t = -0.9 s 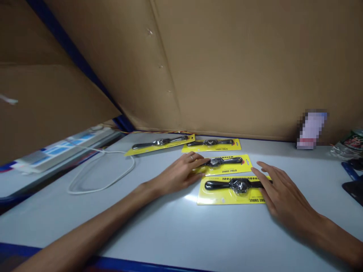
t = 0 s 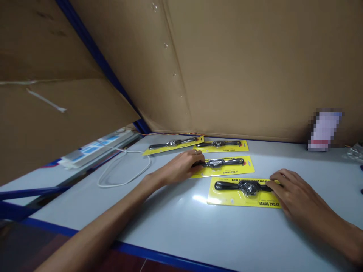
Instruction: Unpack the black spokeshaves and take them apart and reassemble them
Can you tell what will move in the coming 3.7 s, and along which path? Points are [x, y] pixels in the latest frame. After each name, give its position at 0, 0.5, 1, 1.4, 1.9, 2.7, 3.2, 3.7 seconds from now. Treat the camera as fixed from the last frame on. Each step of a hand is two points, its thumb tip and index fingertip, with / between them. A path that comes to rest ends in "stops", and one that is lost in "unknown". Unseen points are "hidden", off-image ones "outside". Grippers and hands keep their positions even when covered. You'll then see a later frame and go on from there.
packaged spokeshave on yellow card: [216, 165] [206, 164] [206, 165] [199, 161] [196, 160] stops
black spokeshave: [249, 187] [251, 187] [251, 187] [251, 187] [256, 180] [252, 177] [249, 177] [251, 179]
yellow and white backing card: [247, 193] [249, 193] [249, 193] [249, 193] [256, 185] [252, 182] [249, 181] [251, 177]
clear plastic blister cover: [249, 187] [251, 187] [251, 187] [251, 187] [256, 180] [252, 177] [249, 177] [252, 182]
left hand: [201, 165]/[203, 166] [192, 164]/[193, 166] [191, 164]/[192, 165] [184, 159]/[187, 159] [224, 177]/[231, 166] [231, 188]/[233, 176] [229, 190]/[232, 181] [219, 182]/[232, 178]
right hand: [282, 193]/[265, 187] [282, 195]/[259, 171] [276, 188]/[264, 178] [273, 181]/[267, 167] [274, 184]/[273, 187] [276, 179]/[271, 171] [275, 177]/[269, 162] [287, 179]/[283, 175]

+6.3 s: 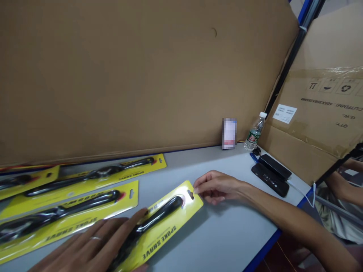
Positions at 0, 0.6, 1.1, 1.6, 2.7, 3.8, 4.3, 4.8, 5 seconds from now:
black spokeshave: [126, 246] [121, 238] [113, 238] [102, 255] [102, 255] [123, 249] [100, 261] outside outside
yellow and white backing card: [137, 246] [133, 243] [122, 245] [98, 267] [98, 267] [126, 253] [102, 267] outside outside
clear plastic blister cover: [129, 246] [124, 239] [116, 239] [102, 255] [102, 255] [123, 249] [100, 261] outside outside
right hand: [194, 196]/[194, 195] [186, 194]/[192, 195] [195, 173]/[203, 189] [153, 253]/outside [146, 269]/outside [205, 178]/[203, 187] [186, 200]/[191, 209] [184, 214]/[169, 228] [178, 241]/[168, 247]

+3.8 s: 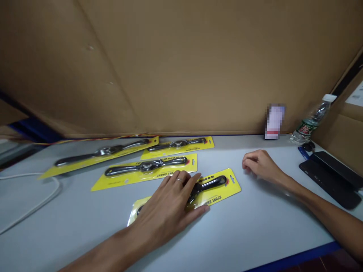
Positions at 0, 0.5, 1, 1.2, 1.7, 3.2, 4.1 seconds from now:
black spokeshave: [191, 196] [182, 197] [166, 203] [161, 210] [169, 200] hidden hidden
yellow and white backing card: [193, 199] [183, 201] [167, 208] [165, 217] [174, 205] [192, 194] [211, 180]
clear plastic blister cover: [191, 196] [182, 197] [166, 203] [161, 210] [169, 200] hidden hidden
left hand: [206, 203]/[202, 178] [211, 205]/[201, 191] [197, 214]/[207, 185] [193, 234]/[201, 202] [184, 207]/[186, 196] [199, 204]/[197, 182] [187, 205]/[186, 170]
right hand: [247, 163]/[244, 170] [231, 177]/[235, 186] [230, 187]/[219, 193] [228, 205]/[220, 206] [231, 188]/[227, 195] [233, 175]/[240, 180] [244, 162]/[252, 166]

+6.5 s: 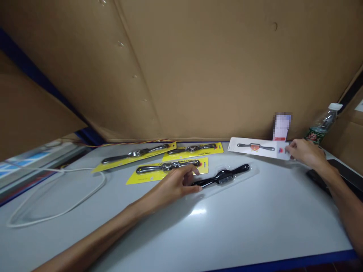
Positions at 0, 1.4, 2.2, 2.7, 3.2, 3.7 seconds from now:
black spokeshave: [224, 178] [233, 185] stops
clear plastic blister cover: [225, 180] [234, 187] [229, 179] [254, 152] [255, 151] [254, 149]
left hand: [200, 185]/[195, 180] [200, 192]/[204, 196] [186, 180]/[193, 184] [184, 163]/[188, 151] [169, 177]/[173, 162] [167, 177]/[171, 166]

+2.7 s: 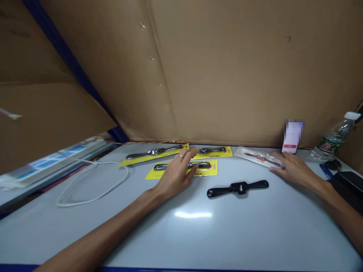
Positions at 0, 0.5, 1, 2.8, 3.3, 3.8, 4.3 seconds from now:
packaged spokeshave on yellow card: [181, 168] [182, 168] [180, 168] [190, 172] stops
yellow and white backing card: [260, 158] [260, 158] [260, 158] [261, 160] [253, 154] [250, 152] [254, 153]
clear plastic blister cover: [262, 158] [262, 157] [262, 155] [261, 159] [253, 153] [250, 151] [254, 159]
left hand: [195, 163]/[199, 153] [181, 176]/[184, 162] [179, 176]/[183, 166] [191, 177]/[187, 171] stops
right hand: [271, 165]/[271, 153] [272, 166]/[274, 159] [273, 162]/[278, 159] [277, 166]/[271, 162] [260, 160]/[260, 155] [251, 156]/[248, 149] [258, 168]/[254, 159]

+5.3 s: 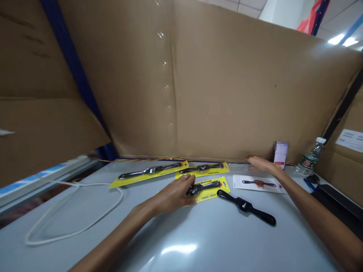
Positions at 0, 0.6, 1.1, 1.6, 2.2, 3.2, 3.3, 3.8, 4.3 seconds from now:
packaged spokeshave on yellow card: [195, 190] [193, 190] [195, 190] [194, 184] [196, 189] [206, 189] stops
left hand: [194, 201]/[191, 191] [194, 201]/[190, 192] [194, 200]/[191, 191] [192, 193]/[195, 176] [197, 199]/[198, 179] [249, 212]/[244, 245] [249, 218]/[243, 246] [250, 226]/[241, 244] [249, 231]/[246, 244]

